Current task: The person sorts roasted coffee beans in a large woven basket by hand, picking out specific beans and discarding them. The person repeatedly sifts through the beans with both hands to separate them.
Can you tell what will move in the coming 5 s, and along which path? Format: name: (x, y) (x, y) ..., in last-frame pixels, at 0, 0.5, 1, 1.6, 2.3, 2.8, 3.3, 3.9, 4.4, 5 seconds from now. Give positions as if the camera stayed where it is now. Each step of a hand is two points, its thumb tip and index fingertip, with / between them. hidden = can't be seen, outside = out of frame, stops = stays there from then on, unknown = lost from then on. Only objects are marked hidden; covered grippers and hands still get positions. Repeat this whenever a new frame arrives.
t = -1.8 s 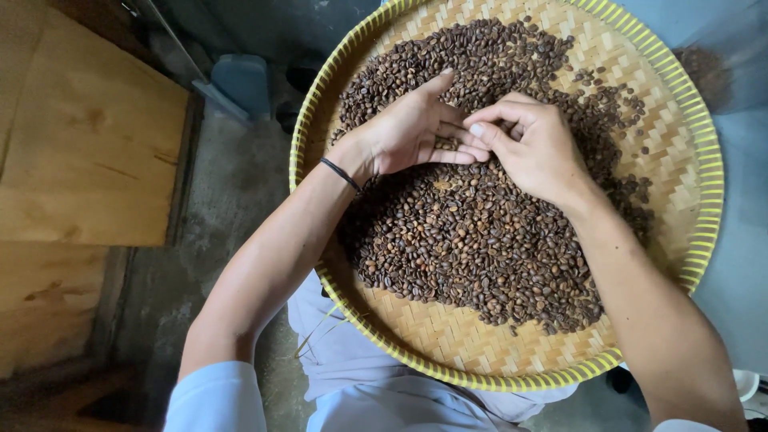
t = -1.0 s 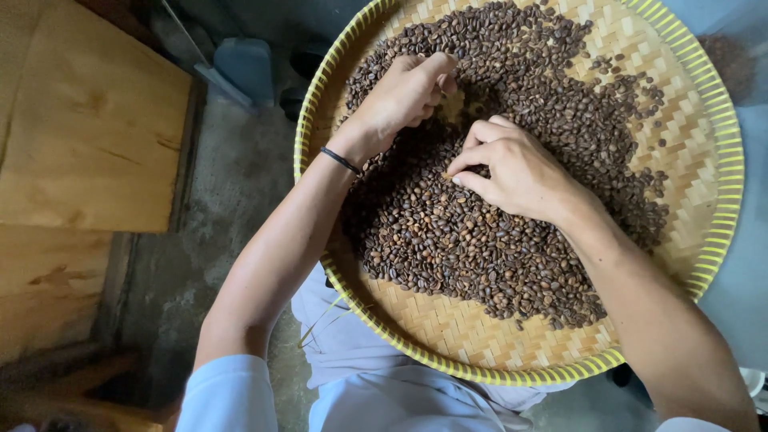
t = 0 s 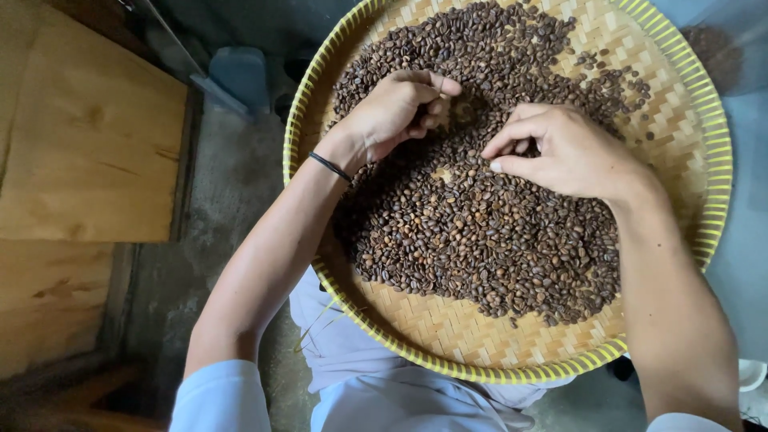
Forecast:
small handful of roasted coffee beans: (448, 138) (456, 140) (464, 142) (444, 126) (456, 145) (445, 134) (434, 123) (468, 105) (571, 104) hidden
left hand: (431, 103)/(456, 96) (470, 113)/(478, 133) (480, 80)/(505, 139) (466, 83)/(471, 120) (478, 90)/(500, 138) (448, 78)/(442, 105) (447, 74)/(464, 107) (471, 50)/(497, 82) (562, 19)/(589, 48) (523, 111)/(522, 72)
right hand: (498, 166)/(487, 157) (512, 176)/(506, 169) (506, 151)/(501, 142) (499, 175)/(493, 170) (482, 148)/(480, 142) (462, 197)/(456, 193) (458, 198)/(459, 195) (538, 78)/(519, 63) (587, 62)/(533, 62) (596, 43)/(618, 89)

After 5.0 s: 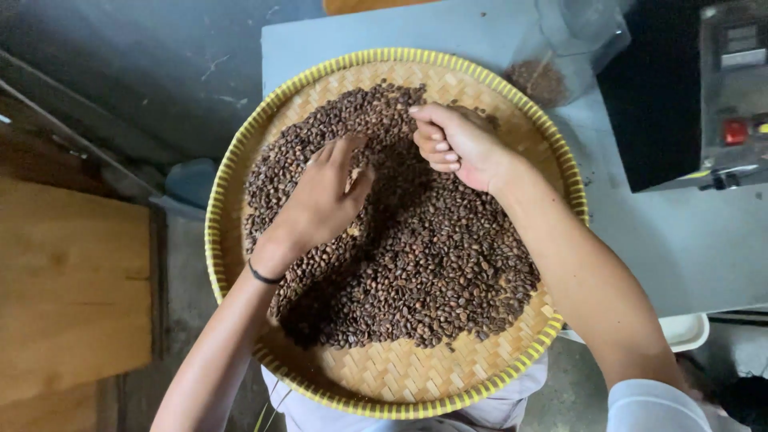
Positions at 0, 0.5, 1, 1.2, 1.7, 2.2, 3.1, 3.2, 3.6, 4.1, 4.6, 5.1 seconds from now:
left hand: (375, 172)/(371, 141) (385, 219)/(373, 176) (384, 223)/(374, 182) (379, 224)/(373, 186) (360, 220)/(363, 201) (339, 211)/(344, 198) (366, 224)/(379, 213) (371, 261)/(395, 246) (416, 352)/(427, 329) (426, 340)/(448, 293) (380, 259)/(387, 212) (363, 210)/(369, 178)
right hand: (414, 109)/(438, 138) (575, 11)/(564, 17) (553, 18)/(540, 25) (502, 70)/(489, 67) (407, 207)/(400, 182) (371, 254)/(349, 248) (461, 167)/(447, 166) (459, 187)/(447, 186) (420, 182)/(403, 177) (427, 176)/(419, 177) (438, 198)/(429, 198) (434, 211)/(429, 206)

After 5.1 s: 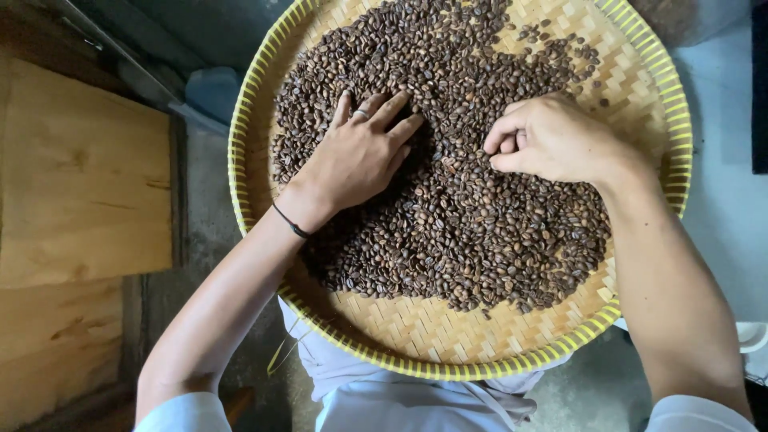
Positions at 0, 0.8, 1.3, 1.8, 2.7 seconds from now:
left hand: (413, 151)/(424, 113) (377, 131)/(373, 118) (366, 128)/(367, 107) (381, 135)/(384, 125) (390, 128)/(406, 110)
right hand: (497, 164)/(490, 158) (490, 101)/(483, 89) (453, 136)/(449, 130) (443, 147)/(432, 137) (438, 134)/(427, 130)

